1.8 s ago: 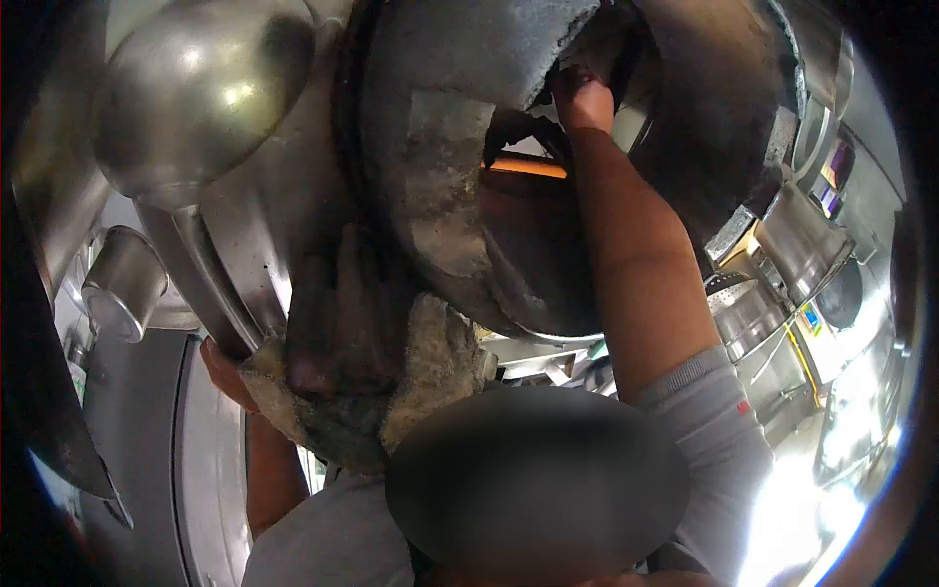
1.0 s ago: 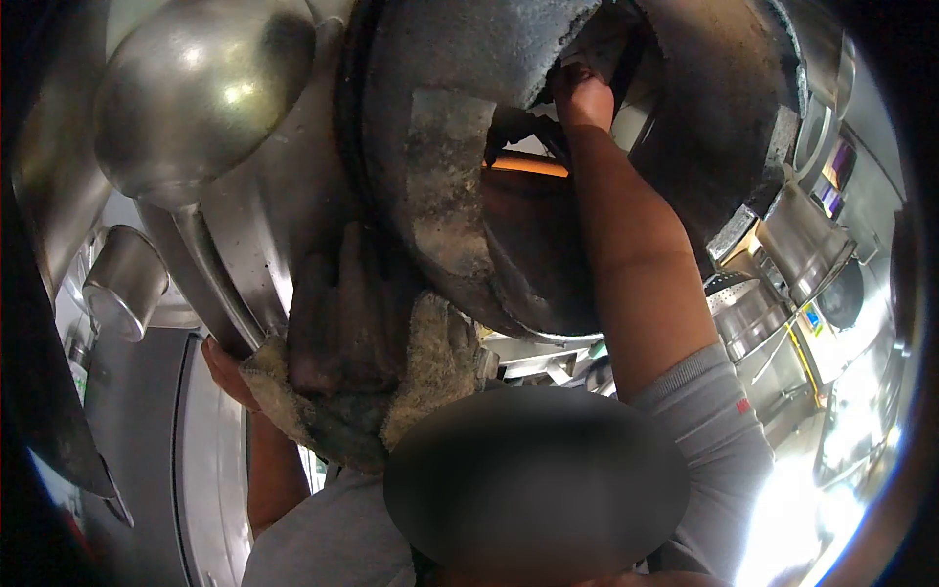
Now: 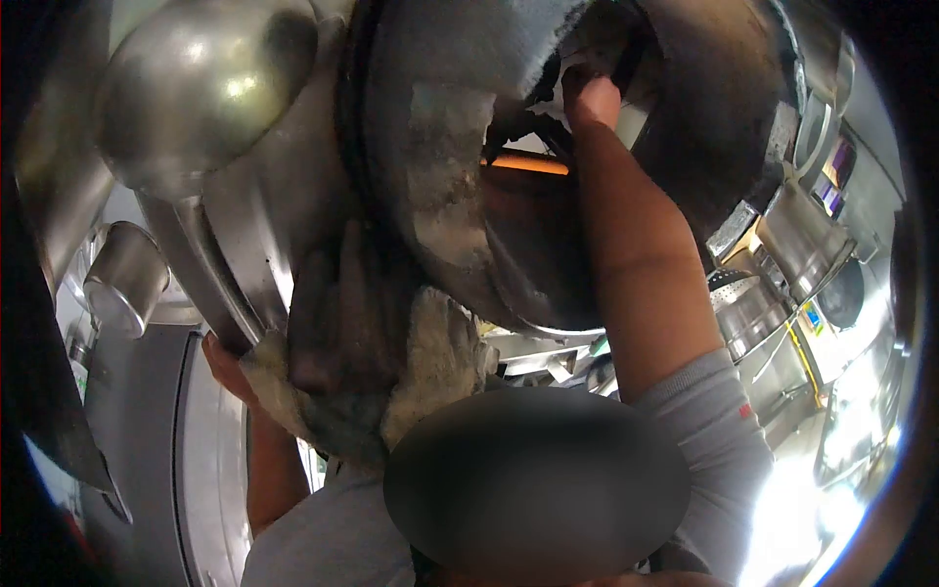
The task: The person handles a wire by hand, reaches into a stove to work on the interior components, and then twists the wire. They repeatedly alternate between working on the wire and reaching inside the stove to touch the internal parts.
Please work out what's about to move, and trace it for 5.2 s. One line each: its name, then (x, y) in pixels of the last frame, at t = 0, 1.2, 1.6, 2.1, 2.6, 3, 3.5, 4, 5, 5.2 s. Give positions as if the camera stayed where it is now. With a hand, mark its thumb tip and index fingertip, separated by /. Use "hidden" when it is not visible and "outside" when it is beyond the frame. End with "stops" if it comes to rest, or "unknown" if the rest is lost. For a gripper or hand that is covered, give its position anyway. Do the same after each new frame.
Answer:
thin metal wire: hidden (493, 500) (524, 525) (646, 447) (664, 418) (657, 430) (650, 441) (617, 483) (640, 304) (590, 170)
left hand: (262, 322)/(222, 321) (344, 531)/(344, 534) (523, 529)/(520, 514) (645, 440)/(640, 430) (671, 422)/(703, 418) (688, 455)/(703, 444) (654, 447)/(641, 428) (660, 464)/(640, 449) (683, 279)/(674, 265) (630, 149)/(619, 142)
right hand: (571, 69)/(575, 71) (505, 504)/(503, 496) (533, 527)/(535, 524) (661, 449)/(669, 443) (674, 410)/(677, 402) (655, 430)/(663, 428) (646, 435)/(670, 446) (655, 451)/(673, 460) (603, 365)/(623, 362) (570, 364)/(585, 356)

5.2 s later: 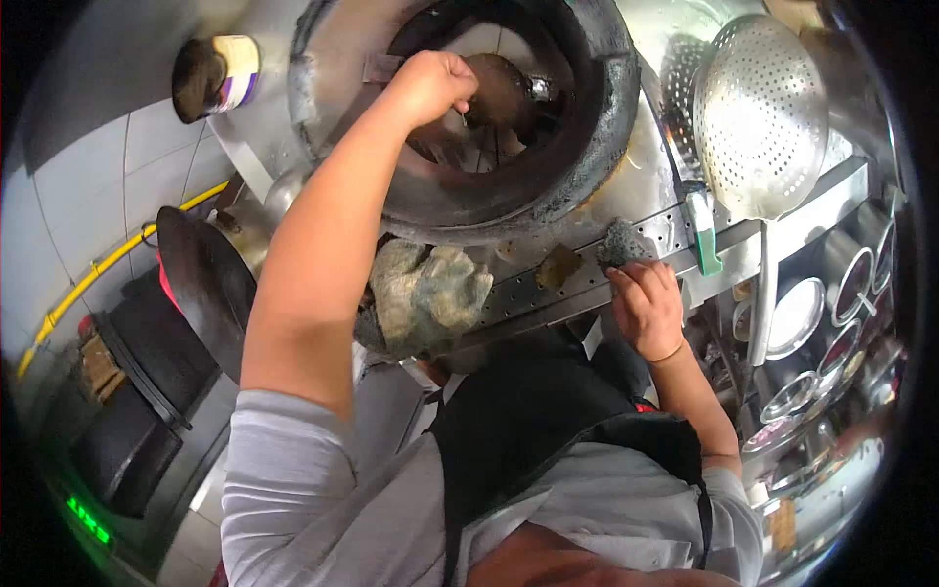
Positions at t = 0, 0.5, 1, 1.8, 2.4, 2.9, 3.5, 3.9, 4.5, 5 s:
thin metal wire: (467, 119) (490, 79) hidden hidden hidden hidden hidden hidden hidden hidden
left hand: (471, 83)/(468, 86) (492, 63)/(493, 67) (497, 65)/(497, 69) (500, 66)/(497, 70) (498, 68)/(495, 72) (493, 72)/(489, 72) (499, 68)/(495, 71) (500, 68)/(495, 72) (500, 69)/(494, 78) (499, 67)/(493, 79)
right hand: (624, 285)/(618, 264) (609, 301)/(605, 268) (608, 298)/(606, 269) unknown

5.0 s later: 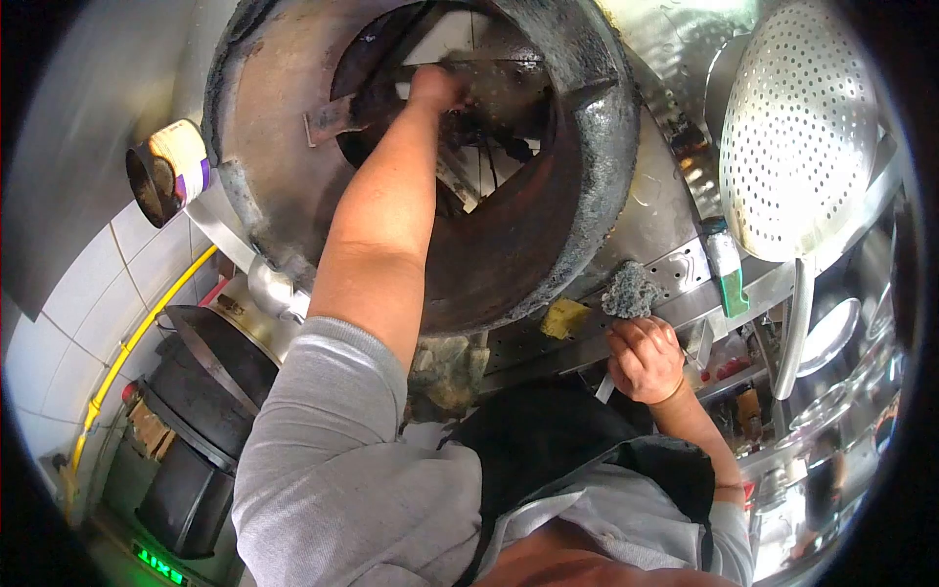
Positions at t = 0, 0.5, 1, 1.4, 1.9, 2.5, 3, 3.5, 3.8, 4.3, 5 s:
thin metal wire: hidden hidden hidden hidden (370, 336) (362, 404) (438, 106) (506, 72) (512, 66) (501, 82) (487, 87)
left hand: (467, 77)/(463, 92) (467, 76)/(463, 87) (465, 76)/(460, 92) (457, 72)/(450, 91) (322, 288)/(333, 265) (364, 411)/(361, 392) (326, 450)/(317, 447) (390, 394)/(392, 391) (402, 378)/(400, 372) (370, 377)/(383, 362) (382, 376)/(393, 363)

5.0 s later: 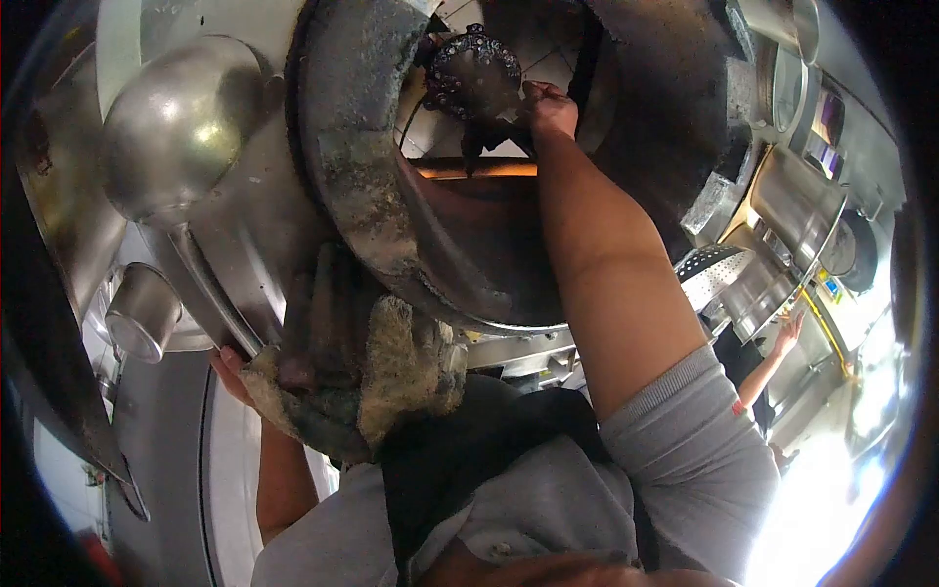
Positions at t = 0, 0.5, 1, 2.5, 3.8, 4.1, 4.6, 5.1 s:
left hand: (223, 346)/(226, 324) (222, 346)/(228, 325) (220, 348)/(234, 329) (243, 344)/(236, 333) (236, 352)/(232, 331) (223, 350)/(228, 330) (238, 347)/(225, 334) (237, 347)/(223, 336)

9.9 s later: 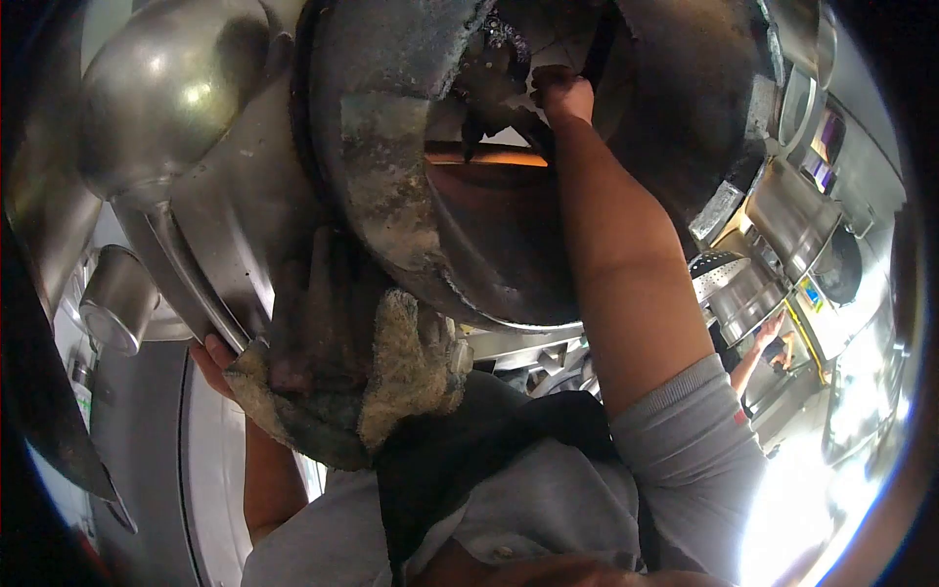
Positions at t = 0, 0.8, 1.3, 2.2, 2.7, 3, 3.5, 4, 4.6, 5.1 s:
left hand: (226, 337)/(198, 325) (212, 340)/(203, 321) (227, 339)/(204, 326) (243, 338)/(216, 325) (259, 328)/(224, 322) (233, 336)/(201, 327) (250, 335)/(210, 328) (231, 335)/(209, 326) (225, 339)/(206, 324) (216, 339)/(206, 323)
right hand: (540, 69)/(537, 70) (533, 66)/(542, 79) (534, 73)/(534, 67) (533, 72)/(538, 64) (536, 61)/(541, 63) (532, 63)/(538, 66) (534, 59)/(537, 61) (520, 53)/(530, 49) (535, 70)/(537, 66) (533, 63)/(535, 60)

